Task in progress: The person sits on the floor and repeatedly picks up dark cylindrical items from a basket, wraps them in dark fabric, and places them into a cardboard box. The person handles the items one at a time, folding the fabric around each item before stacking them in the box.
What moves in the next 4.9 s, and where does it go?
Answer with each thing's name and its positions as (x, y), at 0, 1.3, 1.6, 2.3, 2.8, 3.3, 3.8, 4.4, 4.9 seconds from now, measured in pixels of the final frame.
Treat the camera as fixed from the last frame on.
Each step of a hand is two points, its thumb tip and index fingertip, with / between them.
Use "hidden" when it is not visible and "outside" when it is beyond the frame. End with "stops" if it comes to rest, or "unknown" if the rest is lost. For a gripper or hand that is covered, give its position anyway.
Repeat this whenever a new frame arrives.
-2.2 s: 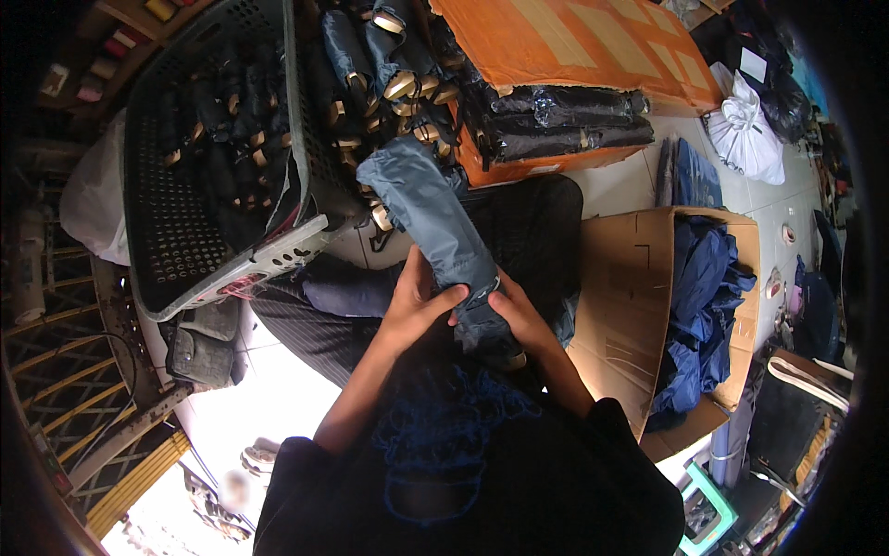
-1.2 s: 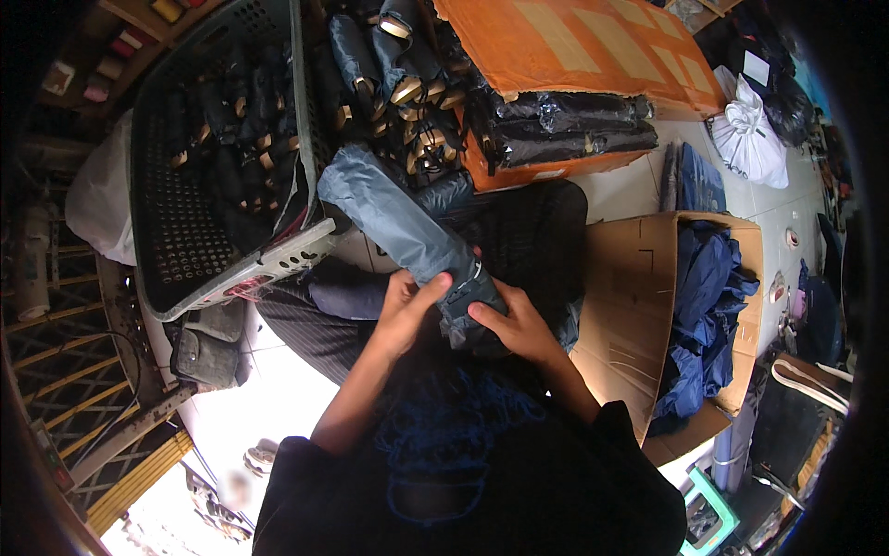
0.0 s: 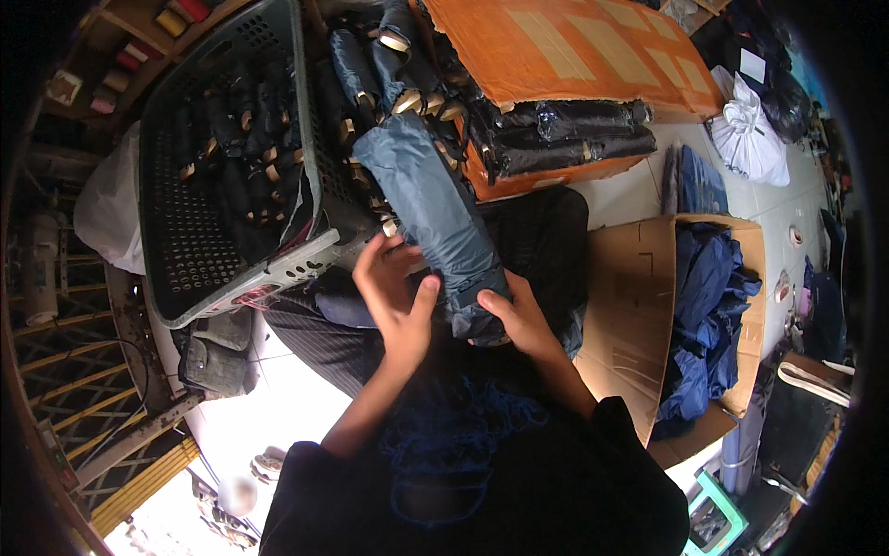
folded umbrella in blue-grey sleeve: (436, 222) (395, 230) (411, 236) (423, 212) (397, 212) (400, 211) (423, 231) (409, 228) (438, 209)
left hand: (427, 270)/(393, 241) (444, 259)/(452, 247) (469, 282)/(472, 264) (472, 293)/(482, 254) (450, 280)/(464, 231) (464, 288)/(468, 246) (480, 296)/(469, 260) (463, 295)/(461, 274) (423, 247)/(412, 211)
right hand: (475, 294)/(466, 282) (446, 304)/(437, 302) (454, 306)/(450, 303) (462, 294)/(460, 283) (443, 305)/(443, 307) (448, 302)/(440, 287) (442, 299)/(443, 287) (439, 310)/(430, 267) (520, 292)/(529, 278)

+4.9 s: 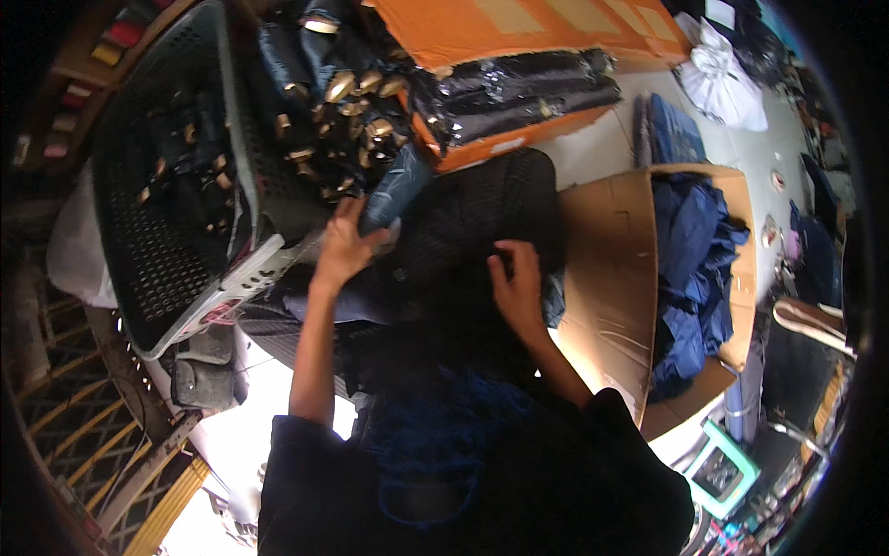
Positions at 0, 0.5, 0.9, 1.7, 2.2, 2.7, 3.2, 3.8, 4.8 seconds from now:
blue-grey fabric sleeve: hidden hidden hidden (455, 283) (373, 270) (326, 313) (293, 323) (292, 307) (343, 148)
left hand: (383, 231)/(367, 196) (374, 201)/(367, 166) (401, 257)/(401, 243) (429, 277)/(432, 258) (360, 272)/(349, 271) (317, 292)/(289, 294) (265, 309)/(253, 302) (298, 304)/(292, 302) (163, 158)/(170, 150)
right hand: (491, 264)/(498, 248) (550, 293)/(569, 270) (551, 287)/(561, 268) (481, 265)/(472, 252) (382, 264)/(386, 252) (333, 279)/(327, 260) (303, 298)/(305, 274) (267, 273)/(259, 255) (379, 80)/(377, 83)

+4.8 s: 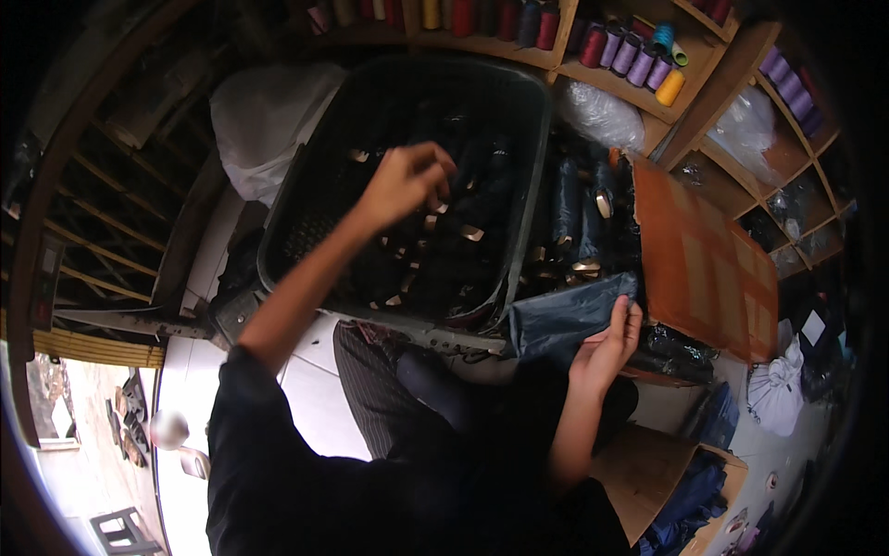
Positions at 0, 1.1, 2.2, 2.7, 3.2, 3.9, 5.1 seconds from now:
blue-grey fabric sleeve: (569, 317) (524, 404) (538, 386) (517, 374) (522, 379) (552, 361) (540, 355)
dark folded umbrella: hidden (515, 331) (542, 427) (544, 459) (546, 450) (566, 442) (573, 441)
left hand: (438, 177)/(444, 176) (480, 340)/(522, 295) (502, 406)/(505, 410) (505, 402)/(505, 401) (510, 418)/(507, 415) (527, 426)/(534, 423) (551, 431)/(543, 392)
right hand: (625, 300)/(620, 298) (544, 409)/(560, 391) (561, 366)/(559, 374) (555, 473)/(535, 432) (538, 459)/(540, 425) (535, 455)/(578, 416) (536, 463)/(581, 406)

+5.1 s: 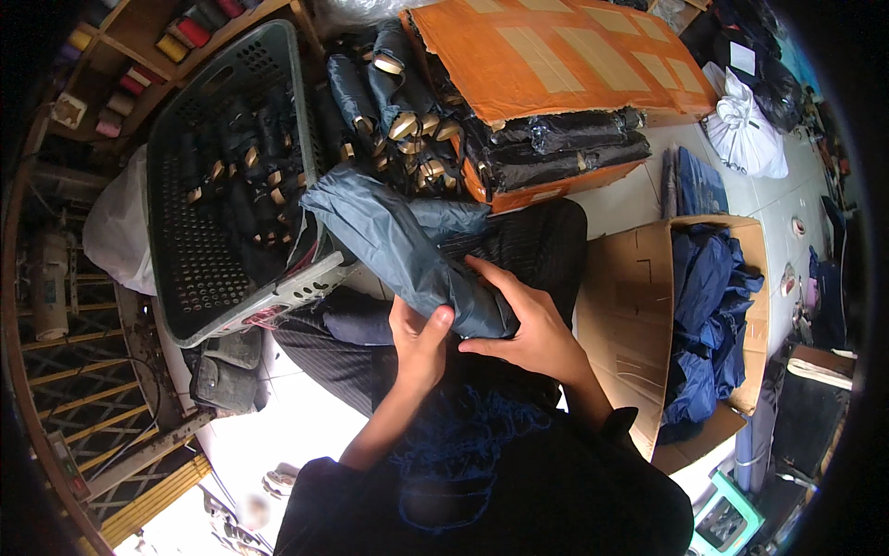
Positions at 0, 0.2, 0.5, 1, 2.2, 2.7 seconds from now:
blue-grey fabric sleeve: (385, 239) (394, 233) (396, 232) (368, 236) (377, 218) (388, 223)
dark folded umbrella: (479, 306) (480, 303) (477, 312) (458, 305) (454, 300) (456, 291)
left hand: (442, 310)/(431, 270) (455, 310)/(440, 271) (437, 292)/(445, 269) (420, 300)/(429, 248) (441, 273)/(444, 244) (429, 278)/(422, 228)
right hand: (463, 350)/(474, 261) (466, 347)/(475, 259) (457, 338)/(479, 259) (457, 331)/(474, 290) (455, 336)/(467, 274) (453, 325)/(460, 275)

